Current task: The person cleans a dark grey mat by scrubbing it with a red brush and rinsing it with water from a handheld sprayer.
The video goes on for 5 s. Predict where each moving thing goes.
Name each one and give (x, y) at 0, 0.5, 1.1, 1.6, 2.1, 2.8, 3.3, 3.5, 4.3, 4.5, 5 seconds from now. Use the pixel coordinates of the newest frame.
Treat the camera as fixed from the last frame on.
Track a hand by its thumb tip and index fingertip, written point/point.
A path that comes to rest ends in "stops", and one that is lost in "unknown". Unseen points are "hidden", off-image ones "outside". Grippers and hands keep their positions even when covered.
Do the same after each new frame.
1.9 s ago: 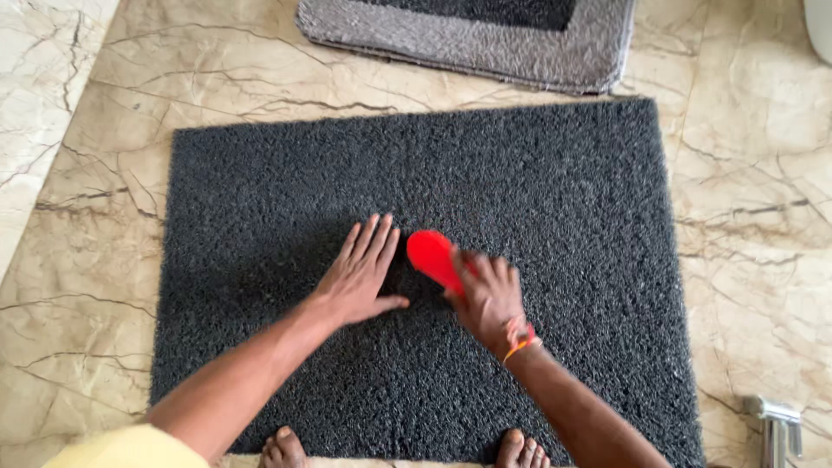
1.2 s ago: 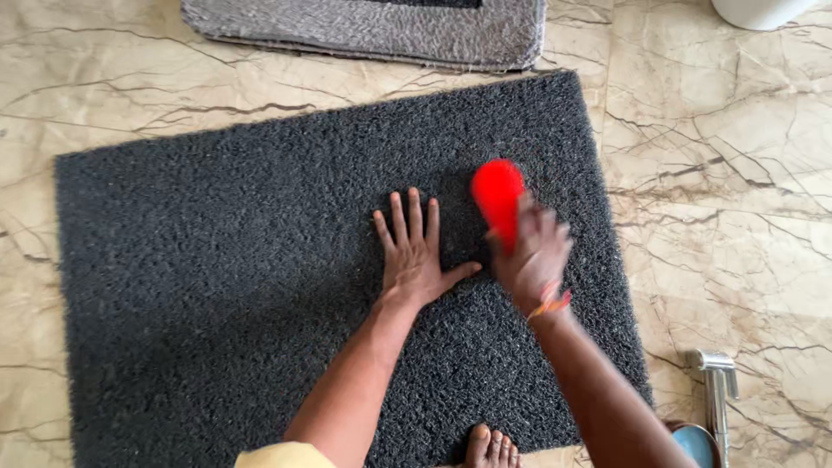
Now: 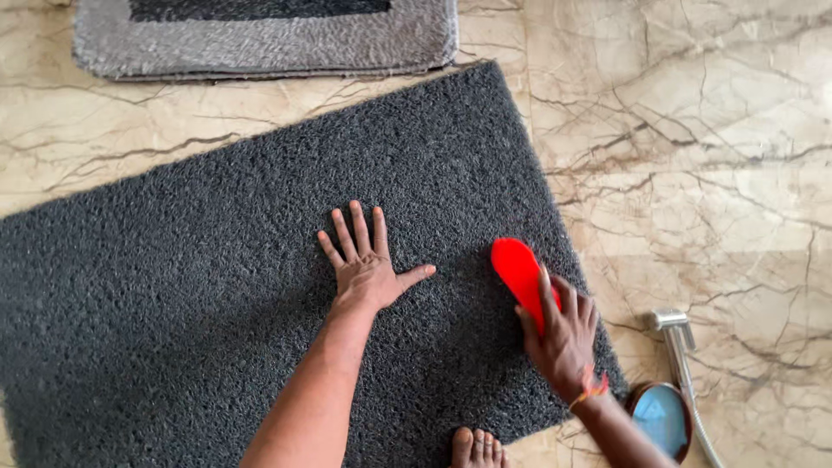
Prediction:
red scrubbing brush: (533, 291) (561, 268) (565, 291) (531, 261) (583, 371) (398, 408) (363, 424) (337, 302) (292, 450) (299, 456) (249, 441)
left hand: (433, 272)/(374, 207) (438, 276)/(376, 209) (439, 274)/(379, 208) (438, 279)/(381, 213) (444, 279)/(388, 212) (363, 414)/(315, 387) (325, 440)/(272, 423) (278, 418)/(216, 417) (237, 405)/(181, 411) (235, 407)/(180, 410) (140, 457)/(143, 412)
right hand: (519, 298)/(545, 252) (549, 288)/(574, 253) (548, 310)/(584, 276) (516, 279)/(548, 241) (564, 391)/(605, 359) (408, 434)/(396, 388) (380, 440)/(357, 402) (344, 329)/(336, 284) outside/(283, 436) (317, 467)/(285, 441) (271, 449)/(237, 425)

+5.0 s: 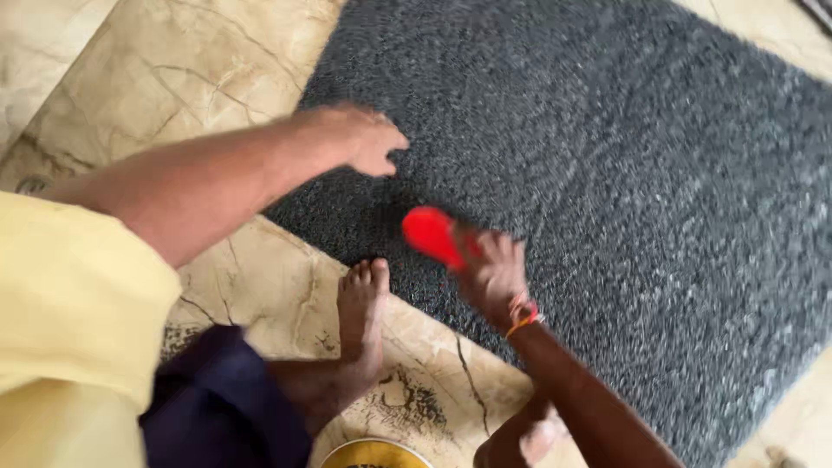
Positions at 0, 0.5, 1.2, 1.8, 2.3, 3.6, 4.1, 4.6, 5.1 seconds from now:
red scrubbing brush: (449, 244) (383, 232) (379, 130) (520, 36) outside (745, 65) outside outside (755, 221)
left hand: (389, 174)/(404, 144) (325, 202)/(303, 170) (340, 184)/(294, 151) (438, 145)/(400, 86) (423, 155)/(404, 95) (535, 154)/(552, 86) (629, 183)/(595, 74) (619, 188)/(590, 80) (639, 255)/(648, 141)
right hand: (453, 265)/(456, 227) (392, 259)/(382, 215) (390, 154)/(377, 107) (498, 70)/(536, 17) outside (705, 87)/(778, 48) (800, 120)/outside (827, 163)/outside (721, 235)/(798, 218)

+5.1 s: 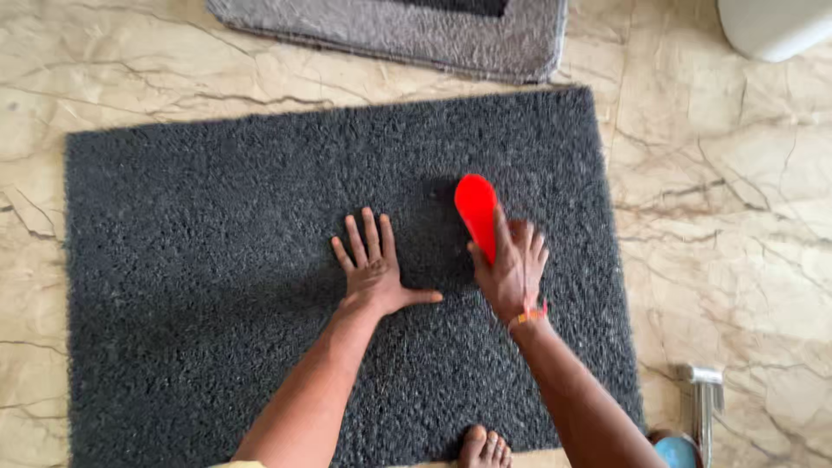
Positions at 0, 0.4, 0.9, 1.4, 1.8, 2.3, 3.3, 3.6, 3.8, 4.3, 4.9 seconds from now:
red scrubbing brush: (486, 225) (550, 187) (576, 236) (595, 220) (611, 206) (602, 211) (635, 388) (628, 332) (639, 431) (626, 307) (547, 237)
left hand: (442, 303)/(382, 216) (447, 306)/(386, 218) (449, 301)/(389, 213) (453, 304)/(394, 218) (454, 297)/(397, 210) (451, 296)/(395, 210) (508, 345)/(503, 240) (518, 360)/(526, 265) (545, 415)/(572, 325) (539, 401)/(563, 325) (489, 359)/(481, 285)
right hand: (477, 249)/(507, 205) (528, 210)/(566, 173) (553, 252)/(593, 217) (574, 239)/(614, 204) (585, 222)/(628, 189) (581, 228)/(617, 201) (607, 400)/(656, 377) (606, 348)/(652, 328) (612, 438)/(664, 421) (599, 323)/(646, 301) (529, 257)/(567, 223)

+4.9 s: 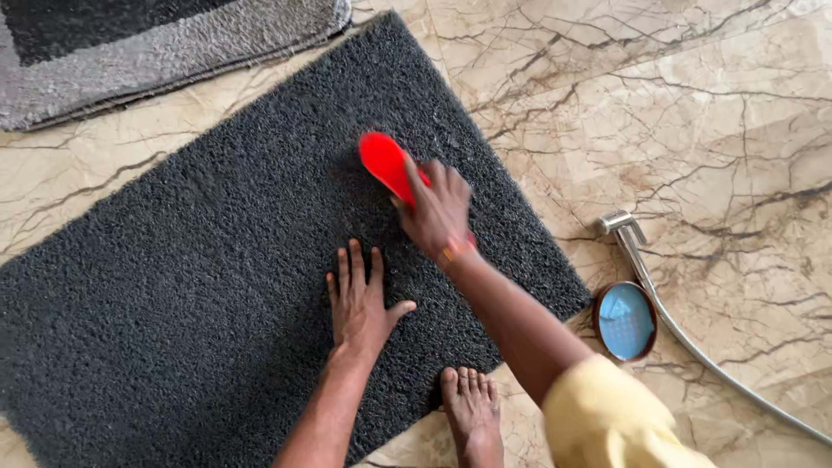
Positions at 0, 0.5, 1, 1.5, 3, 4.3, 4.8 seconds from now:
red scrubbing brush: (400, 175) (466, 246) (382, 185) (297, 105) (204, 210) (274, 310) (365, 417)
left hand: (416, 307)/(375, 248) (415, 303)/(374, 242) (330, 302)/(271, 269) (321, 309)/(254, 282) (332, 325)/(250, 283) (336, 414)/(262, 402) outside/(265, 405)
right hand: (397, 201)/(408, 154) (455, 269)/(473, 225) (377, 210)/(389, 163) (295, 141)/(304, 91) (218, 237)/(204, 193) (286, 332)/(271, 290) (381, 439)/(354, 403)

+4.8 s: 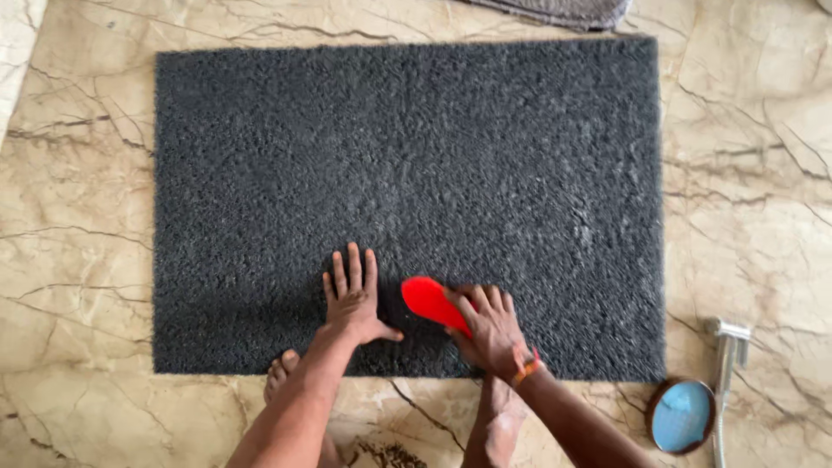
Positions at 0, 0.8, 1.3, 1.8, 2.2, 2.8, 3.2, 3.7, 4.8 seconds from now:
red scrubbing brush: (446, 308) (466, 347) (462, 343) (527, 345) (520, 311) (454, 287) (403, 330) (346, 323) (251, 307)
left hand: (398, 345)/(365, 252) (373, 302)/(374, 251) (376, 305)/(376, 252) (381, 306)/(379, 255) (381, 307)/(380, 256) (382, 304)/(378, 254) (324, 251)/(314, 225) (318, 280)/(285, 246) (250, 320)/(209, 282)
right hand: (447, 334)/(444, 291) (487, 364)/(459, 332) (478, 363)/(453, 332) (527, 370)/(530, 332) (522, 332)/(521, 289) (454, 306)/(460, 261) (413, 351)/(402, 312) (365, 337)/(342, 307) (270, 324)/(246, 290)

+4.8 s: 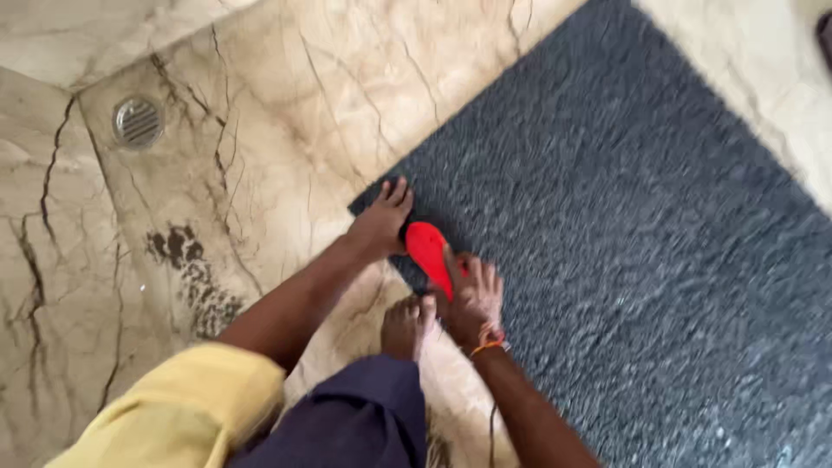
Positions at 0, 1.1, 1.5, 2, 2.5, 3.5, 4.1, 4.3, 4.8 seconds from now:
red scrubbing brush: (437, 263) (416, 245) (429, 187) (472, 133) (519, 121) (584, 93) (618, 13) (590, 20) outside
left hand: (405, 251)/(408, 191) (407, 200)/(392, 175) (429, 193)/(396, 158) (465, 179)/(435, 134) (479, 183)/(447, 129) (558, 150)/(552, 60) (550, 154)/(553, 54) (551, 151)/(558, 49) (581, 133)/(563, 48)
right hand: (434, 289)/(448, 248) (407, 268)/(408, 227) (436, 213)/(436, 172) (464, 158)/(486, 117) (504, 147)/(537, 111) (567, 114)/(608, 73) (590, 46)/outside (568, 52)/outside (601, 13)/outside

